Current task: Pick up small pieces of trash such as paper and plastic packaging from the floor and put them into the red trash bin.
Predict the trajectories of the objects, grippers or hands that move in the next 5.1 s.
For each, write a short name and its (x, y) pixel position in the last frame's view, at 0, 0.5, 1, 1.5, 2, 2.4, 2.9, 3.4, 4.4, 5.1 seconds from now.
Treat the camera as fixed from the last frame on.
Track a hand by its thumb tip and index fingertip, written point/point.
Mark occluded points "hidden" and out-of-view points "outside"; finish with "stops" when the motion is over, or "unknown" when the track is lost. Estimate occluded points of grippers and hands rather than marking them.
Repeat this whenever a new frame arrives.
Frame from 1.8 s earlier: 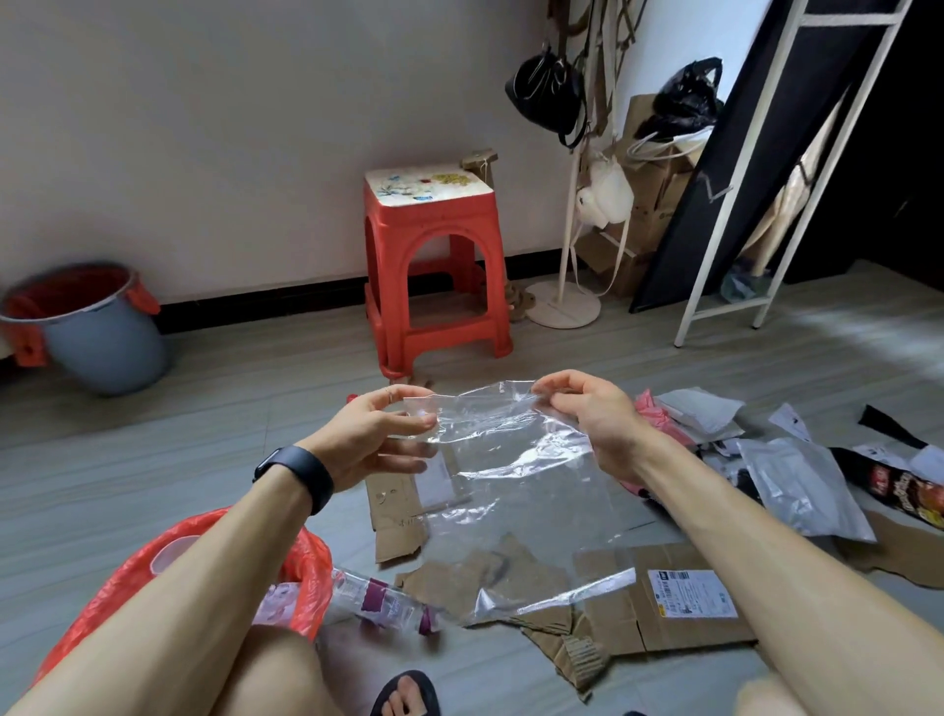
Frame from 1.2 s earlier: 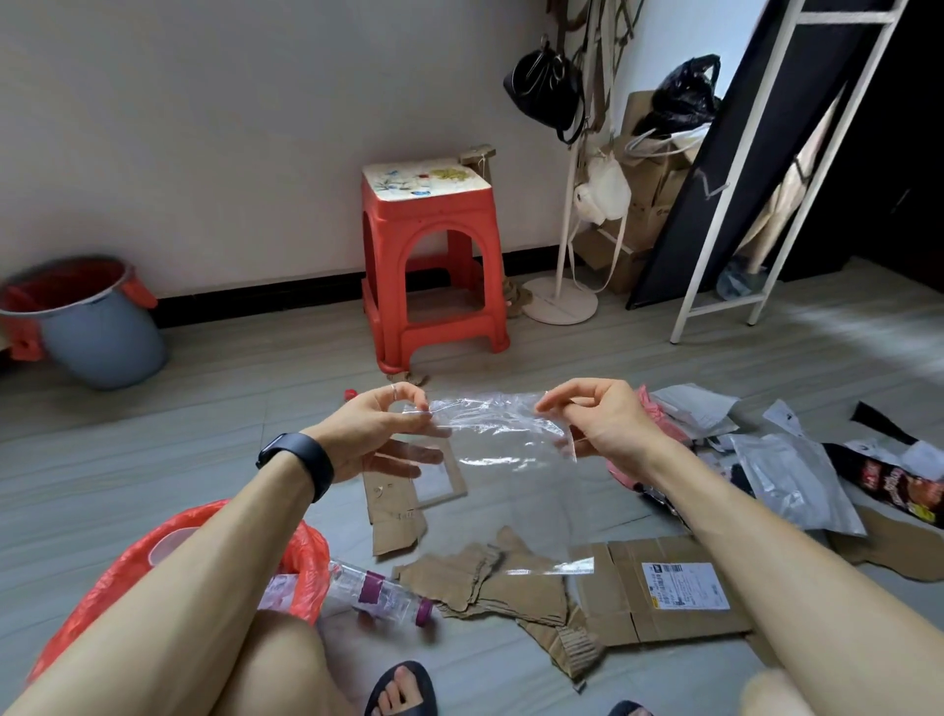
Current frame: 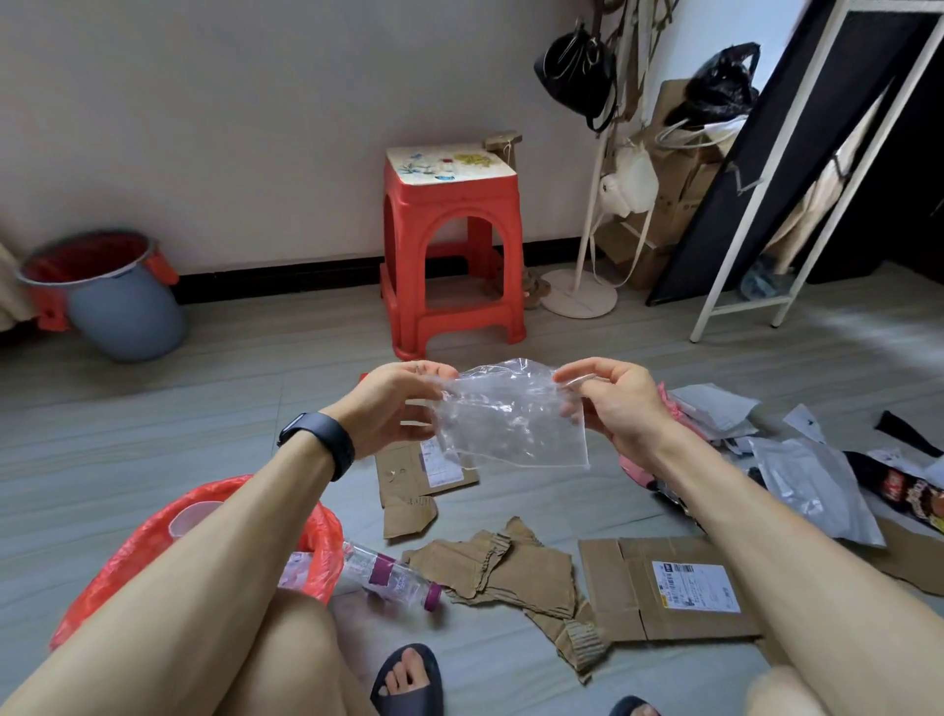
clear plastic bag: (512, 418) (498, 420) (495, 387) (468, 388) (462, 395) (423, 364) (326, 386) (256, 521) (283, 569) (283, 569)
left hand: (452, 393)/(458, 383) (449, 393)/(448, 361) (451, 397)/(446, 395) (428, 410)/(428, 375) (424, 403)/(431, 373) (371, 373)/(372, 354) (268, 404)/(265, 379) (211, 564)/(212, 515) (254, 528)/(257, 488) (566, 514)/(574, 481)
right hand: (578, 395)/(554, 383) (538, 402)/(538, 389) (544, 393)/(544, 383) (512, 405)/(513, 400) (493, 415)/(477, 385) (474, 350)/(460, 363) (338, 373)/(347, 373) (286, 501)/(267, 494) (350, 513)/(345, 498) (667, 572)/(656, 560)

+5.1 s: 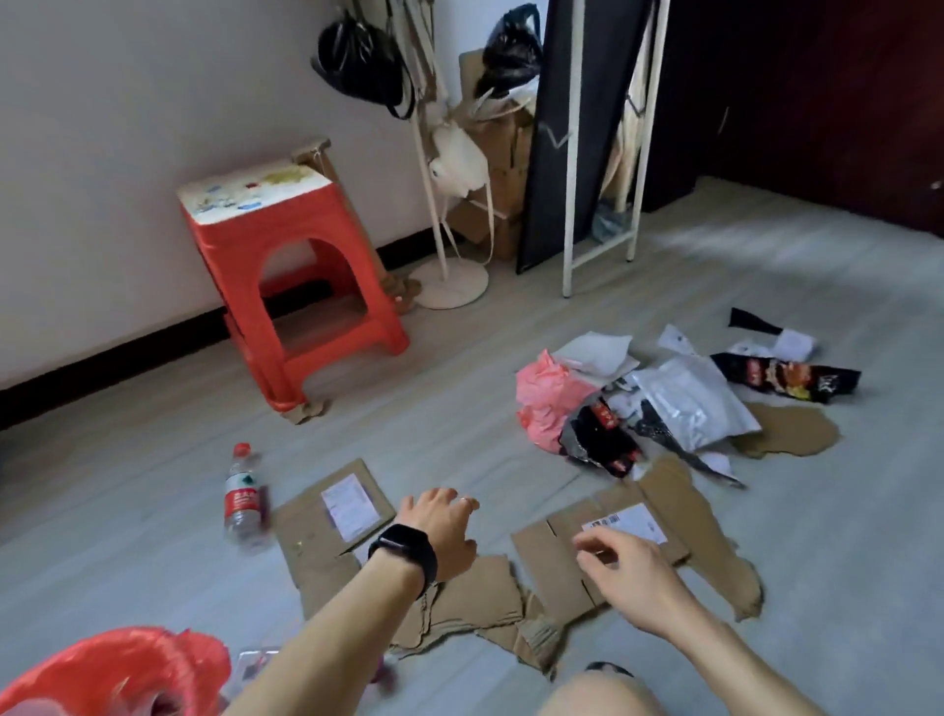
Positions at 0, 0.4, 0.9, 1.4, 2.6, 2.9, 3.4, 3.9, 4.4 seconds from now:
black and silver foil wrapper: (597, 435) (597, 435) (597, 435) (543, 472) (492, 535) (407, 509) outside outside outside
small flat white paper scrap: hidden hidden hidden (619, 470) (611, 490) (541, 454) (155, 568) hidden hidden
left hand: (474, 536)/(476, 496) (516, 565)/(513, 537) (533, 582)/(521, 538) (562, 479)/(524, 454) (488, 518)/(489, 508) (411, 476)/(416, 472) (74, 632)/(68, 625) outside outside
right hand: (581, 558)/(570, 548) (601, 558)/(599, 542) (602, 476)/(610, 458) (567, 512)/(560, 518) (609, 495)/(608, 489) (544, 454)/(547, 449) (183, 542)/(179, 536) (136, 712)/(146, 676) outside/(188, 674)

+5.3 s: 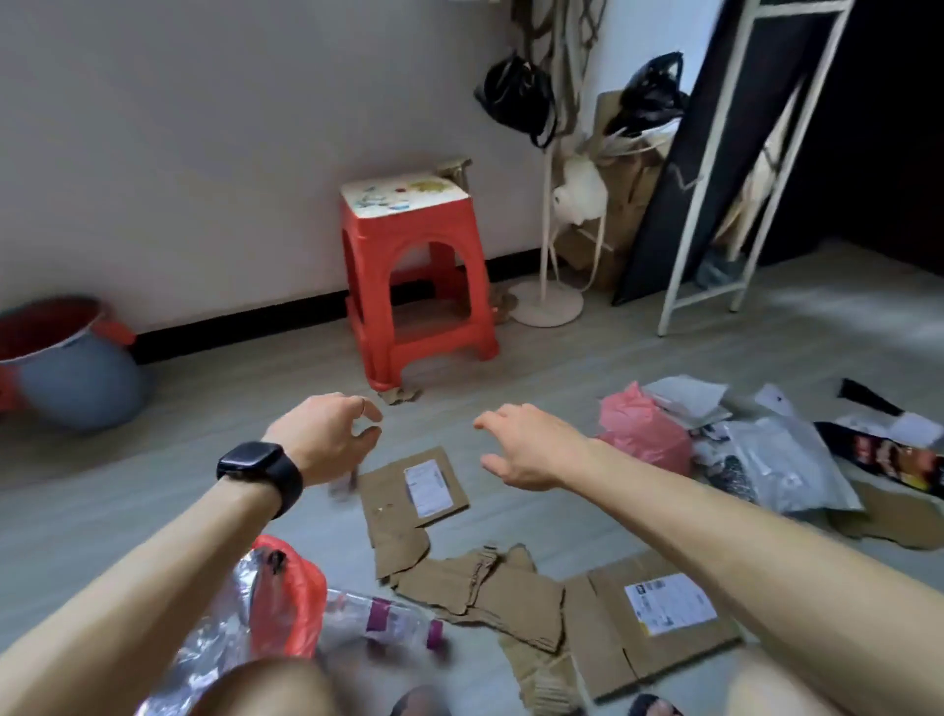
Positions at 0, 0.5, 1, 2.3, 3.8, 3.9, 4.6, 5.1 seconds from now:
pink plastic bag: (643, 430) (643, 430) (643, 430) (446, 426) (449, 408) (478, 409) (487, 473) (494, 484)
black bubble wrap strip with white label: (730, 480) (730, 480) (730, 480) (581, 446) (166, 641) stops
left hand: (379, 426)/(381, 416) (647, 478)/(649, 469) (646, 478)/(647, 432) (440, 424)/(433, 414) (410, 433)/(428, 404) (439, 441)/(469, 412) (456, 411)/(466, 398) (517, 441)/(500, 402)
right hand: (480, 454)/(478, 419) (720, 528)/(726, 501) (745, 506)/(789, 511) (591, 454)/(573, 448) (445, 398)/(470, 344) (476, 385)/(486, 361) (539, 386)/(544, 352) (524, 435)/(499, 416)

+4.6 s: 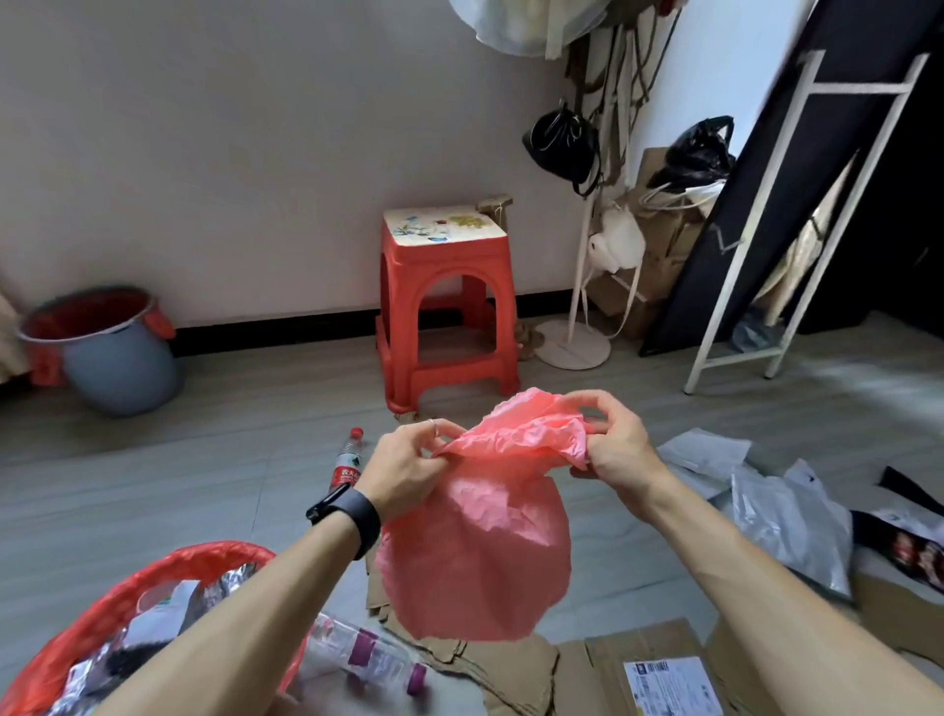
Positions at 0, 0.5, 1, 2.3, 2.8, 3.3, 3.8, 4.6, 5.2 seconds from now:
pink plastic bag: (484, 520) (492, 536) (488, 595) (478, 525) (460, 521) (462, 516) (445, 524) (443, 490) (458, 473)
left hand: (460, 454)/(471, 443) (517, 495)/(505, 452) (474, 466)/(480, 461) (491, 494)/(478, 444) (460, 495)/(471, 459) (482, 509)/(490, 454) (463, 480)/(468, 446) (427, 489)/(442, 455) (464, 472)/(456, 432)
right hand: (547, 440)/(555, 406) (525, 490)/(501, 467) (495, 475)/(489, 456) (515, 488)/(493, 481) (469, 483)/(474, 475) (500, 484)/(478, 458) (463, 473)/(463, 458) (468, 448)/(476, 421) (487, 466)/(477, 461)

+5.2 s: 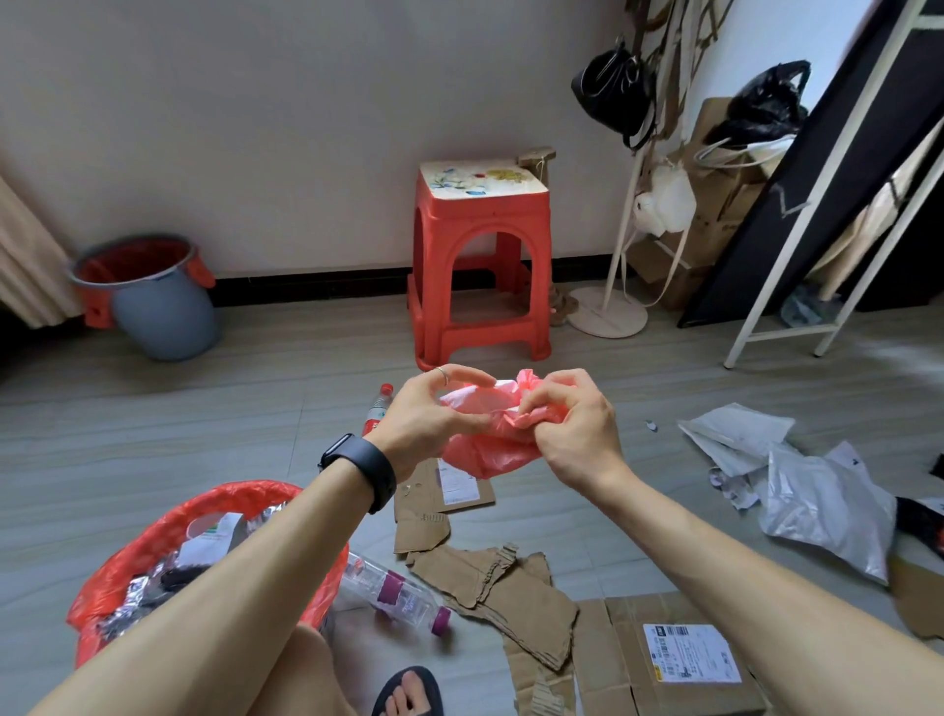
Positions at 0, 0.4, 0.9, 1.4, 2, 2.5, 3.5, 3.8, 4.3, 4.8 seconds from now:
pink plastic bag: (496, 425) (484, 425) (488, 410) (454, 390) (421, 395) (263, 468) (311, 619) (318, 628) (304, 629) (304, 629)
left hand: (501, 425)/(495, 385) (462, 429)/(471, 398) (468, 427)/(473, 386) (448, 398)/(431, 361) (440, 395)/(424, 379) (274, 467)/(268, 450) (292, 621)/(272, 593) (294, 669)/(270, 626) (261, 571)/(253, 558) (312, 588)/(293, 561)
right hand: (524, 421)/(515, 416) (495, 428)/(484, 374) (491, 418)/(492, 386) (492, 414)/(470, 357) (439, 407)/(450, 377) (351, 500)/(350, 442) (313, 558)/(325, 496) stops

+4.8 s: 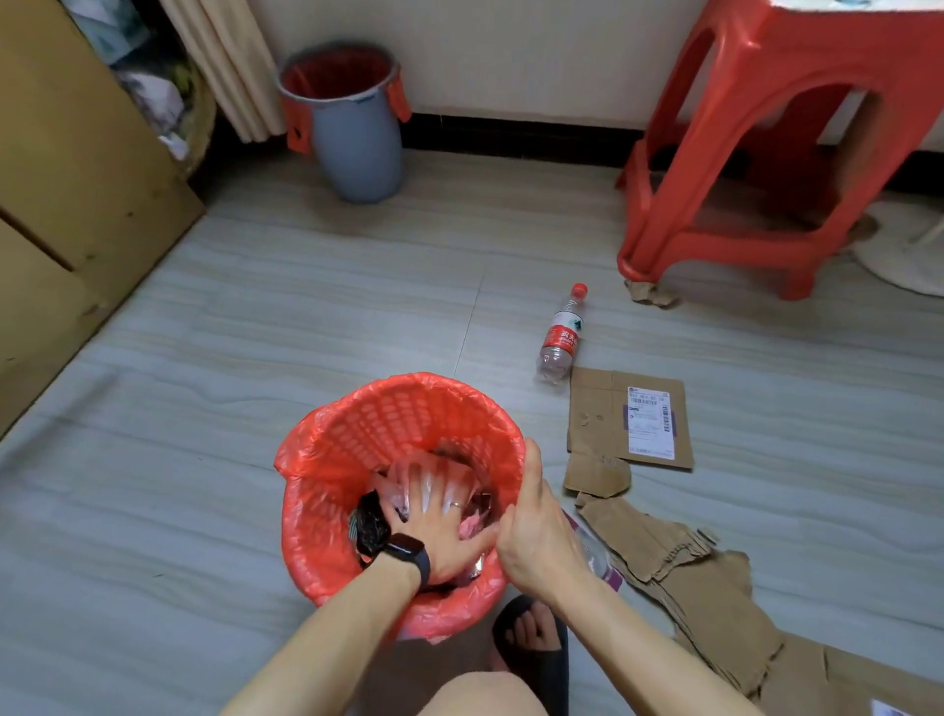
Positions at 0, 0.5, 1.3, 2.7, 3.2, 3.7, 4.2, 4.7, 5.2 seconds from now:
curled white paper strip: outside outside outside outside outside outside outside (913, 641) (727, 472)
left hand: (498, 523)/(467, 469) (481, 525)/(465, 476) (496, 514)/(471, 497) outside (898, 508)/(925, 491) outside (888, 503)/(880, 505) (813, 463)/(802, 464) (511, 390)/(510, 390)
right hand: (508, 503)/(535, 428) (509, 502)/(523, 428) (483, 498)/(525, 435) outside outside outside outside outside (818, 433)/(780, 444)

